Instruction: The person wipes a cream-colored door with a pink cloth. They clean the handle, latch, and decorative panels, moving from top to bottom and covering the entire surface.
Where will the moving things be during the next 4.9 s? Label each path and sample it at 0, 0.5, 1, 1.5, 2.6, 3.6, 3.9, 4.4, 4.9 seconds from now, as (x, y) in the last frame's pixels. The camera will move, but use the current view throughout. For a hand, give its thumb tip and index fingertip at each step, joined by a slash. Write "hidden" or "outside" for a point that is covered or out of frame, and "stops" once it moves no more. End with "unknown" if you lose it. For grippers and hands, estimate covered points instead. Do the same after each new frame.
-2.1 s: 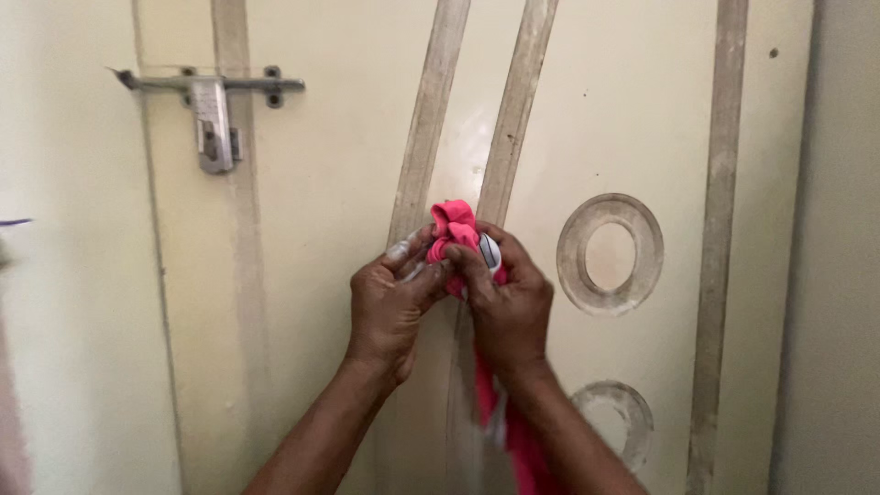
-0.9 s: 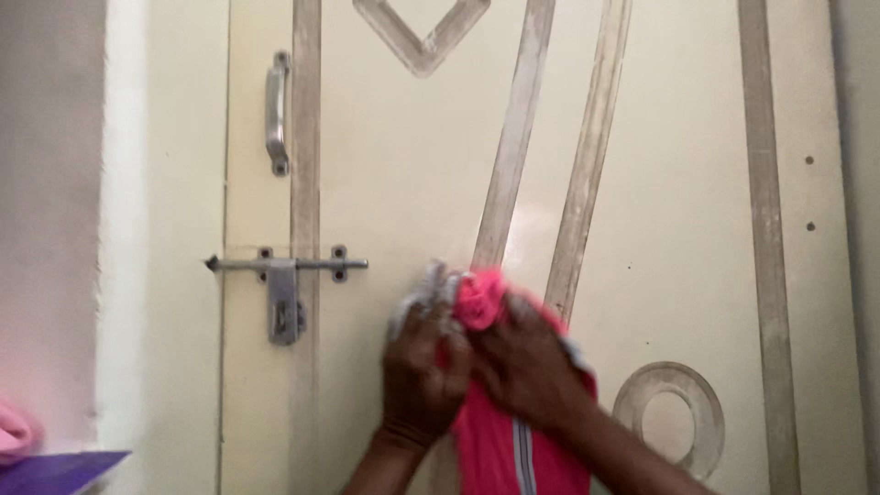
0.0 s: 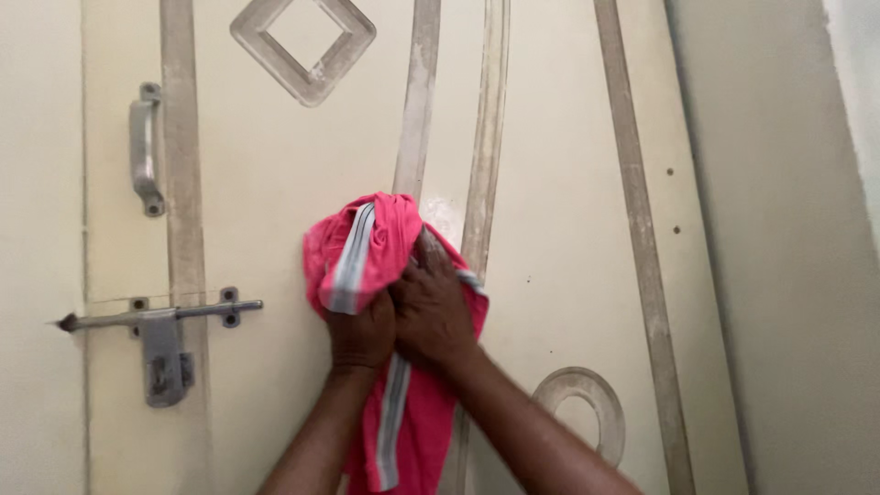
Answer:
pink cloth with grey stripes: (392, 302) (433, 238) (469, 291) (514, 349) (606, 192) (574, 178) (517, 285) (563, 262) (571, 264)
left hand: (389, 274)/(385, 258) (386, 249)/(372, 223) (449, 289)/(434, 240) (484, 257)/(491, 237) (512, 243)/(494, 192) (510, 249)/(485, 196) (490, 243)/(467, 189) (509, 249)/(485, 198) (505, 254)/(477, 199)
right hand: (381, 298)/(382, 251) (410, 217)/(411, 195) (442, 279)/(459, 227) (484, 341)/(481, 299) (605, 172)/(620, 125) (548, 147)/(564, 118) (524, 246)/(527, 199) (569, 215)/(569, 200) (572, 213)/(580, 185)

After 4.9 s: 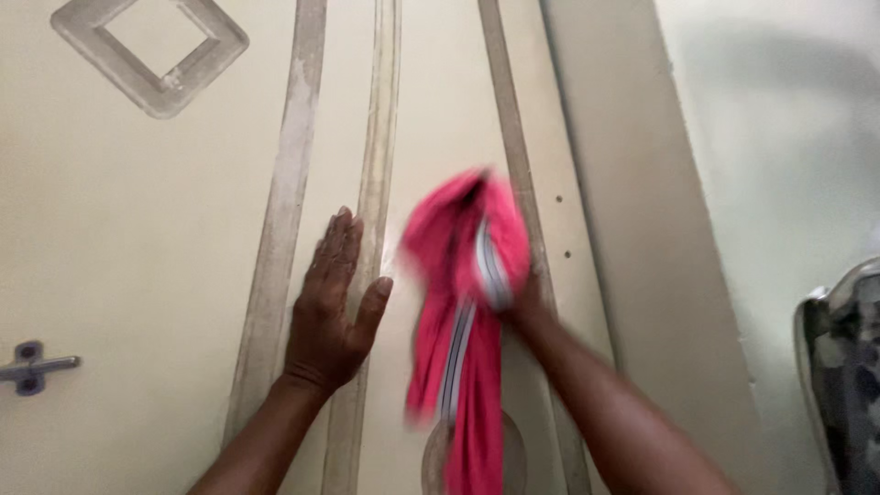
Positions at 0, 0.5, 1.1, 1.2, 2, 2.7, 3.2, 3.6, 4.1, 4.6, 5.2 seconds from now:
pink cloth with grey stripes: (465, 289) (466, 299) (464, 237) (399, 331) (445, 282) (416, 476) (444, 490) (511, 323) (391, 446) (439, 482) (468, 330)
left hand: (381, 284)/(349, 223) (385, 284)/(355, 222) (380, 284)/(353, 225) (380, 285)/(352, 223) (382, 294)/(380, 248) (387, 305)/(382, 255) (400, 312)/(391, 261) (400, 312)/(391, 262) (376, 299)/(364, 245) (383, 321)/(374, 266) (380, 330)/(371, 275)
right hand: (462, 236)/(471, 208) (453, 268)/(449, 236) (455, 232)/(466, 218) (402, 329)/(408, 295) (418, 281)/(426, 258) (431, 383)/(427, 335) (431, 481)/(416, 433) (511, 247)/(499, 232) (363, 429)/(358, 385) (393, 385)/(392, 340) (468, 298)/(485, 258)

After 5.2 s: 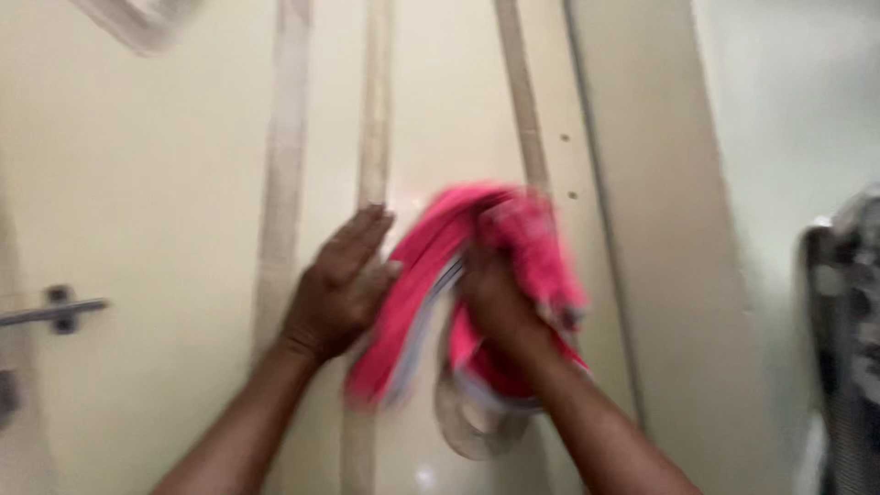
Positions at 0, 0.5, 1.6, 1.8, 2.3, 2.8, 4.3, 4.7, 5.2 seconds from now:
pink cloth with grey stripes: (474, 268) (393, 214) (52, 264) (18, 318) outside outside outside outside outside
left hand: (390, 266)/(378, 214) (289, 212)/(281, 174) outside outside outside (15, 247)/outside outside outside outside
right hand: (474, 237)/(490, 197) (330, 219)/(344, 200) outside outside outside outside (46, 246)/(43, 166) (24, 263)/(45, 178) (13, 271)/(49, 205)

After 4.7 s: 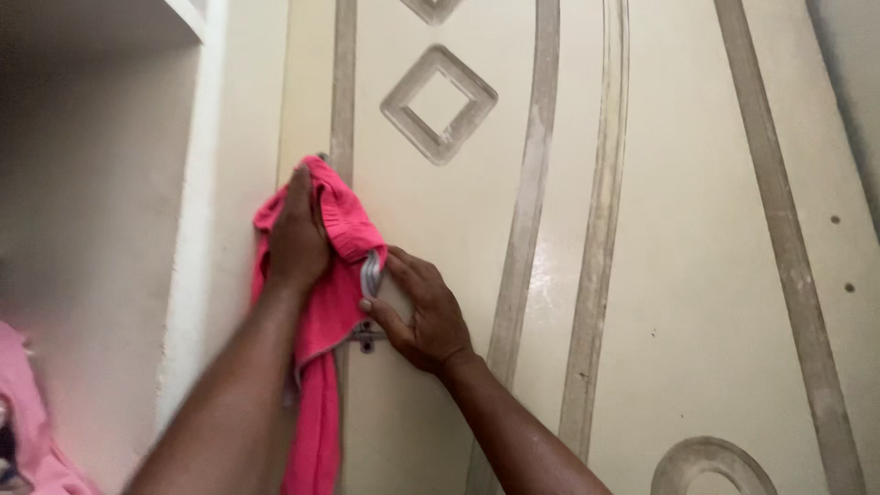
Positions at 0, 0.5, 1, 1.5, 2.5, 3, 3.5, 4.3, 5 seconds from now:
pink cloth with grey stripes: (323, 275) (311, 283) (326, 268) (307, 281) (355, 363) (334, 387) (355, 409) (491, 352) outside
left hand: (323, 196)/(306, 166) (330, 220)/(332, 196) (337, 211)/(333, 191) (327, 177)/(307, 167) (394, 335)/(396, 299) (372, 344)/(365, 310) (405, 374)/(390, 330) (363, 331)/(365, 319) (329, 402)/(326, 359)
right hand: (368, 303)/(384, 249) (363, 308)/(383, 266) (365, 314)/(386, 273) (366, 315)/(382, 281) (382, 291)/(395, 244) (360, 341)/(372, 279) (360, 384)/(380, 308) (430, 363)/(426, 319) outside/(391, 472)

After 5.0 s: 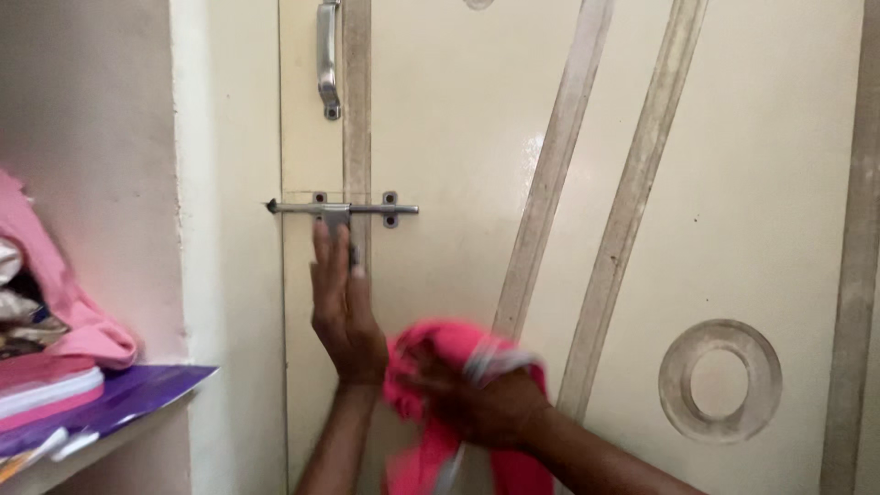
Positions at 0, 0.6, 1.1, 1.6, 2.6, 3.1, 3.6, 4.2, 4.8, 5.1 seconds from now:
pink cloth with grey stripes: (461, 392) (450, 364) (393, 427) (371, 430) (404, 417) (434, 401) (403, 381) (387, 455) (384, 479) outside
left hand: (349, 275)/(343, 233) (319, 366)/(313, 326) (297, 379)/(291, 336) (327, 412)/(297, 369) (323, 464)/(302, 424) outside outside outside outside outside
right hand: (436, 370)/(412, 344) (429, 339)/(406, 299) (355, 427)/(324, 396) (331, 433)/(317, 395) (367, 421)/(352, 371) (395, 407)/(393, 364) (367, 375)/(361, 336) (359, 457)/(341, 424) outside/(357, 467) outside

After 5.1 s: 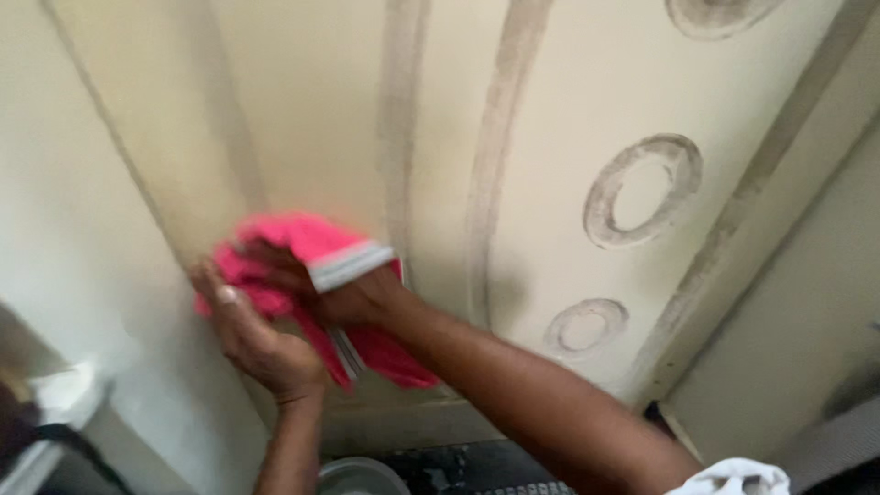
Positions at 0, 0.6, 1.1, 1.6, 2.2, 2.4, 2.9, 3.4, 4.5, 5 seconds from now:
pink cloth with grey stripes: (309, 275) (341, 260) (404, 305) (433, 207) (526, 175) (561, 317) (583, 304) (571, 275) (588, 315) (573, 255)
left hand: (236, 293)/(208, 258) (283, 288)/(278, 261) (336, 294)/(347, 286) (393, 274)/(399, 274) (447, 257)/(461, 256) (460, 268)/(468, 265) (466, 288)/(478, 288) (435, 277)/(445, 282) (433, 287)/(428, 278) (532, 247)/(535, 218)
right hand: (278, 284)/(247, 240) (323, 267)/(298, 218) (391, 321)/(378, 280) (435, 227)/(446, 169) (501, 177)/(531, 132) (523, 257)/(574, 251) (515, 253)/(543, 213) (497, 269)/(523, 240) (513, 286)/(542, 262) (533, 268)/(559, 235)

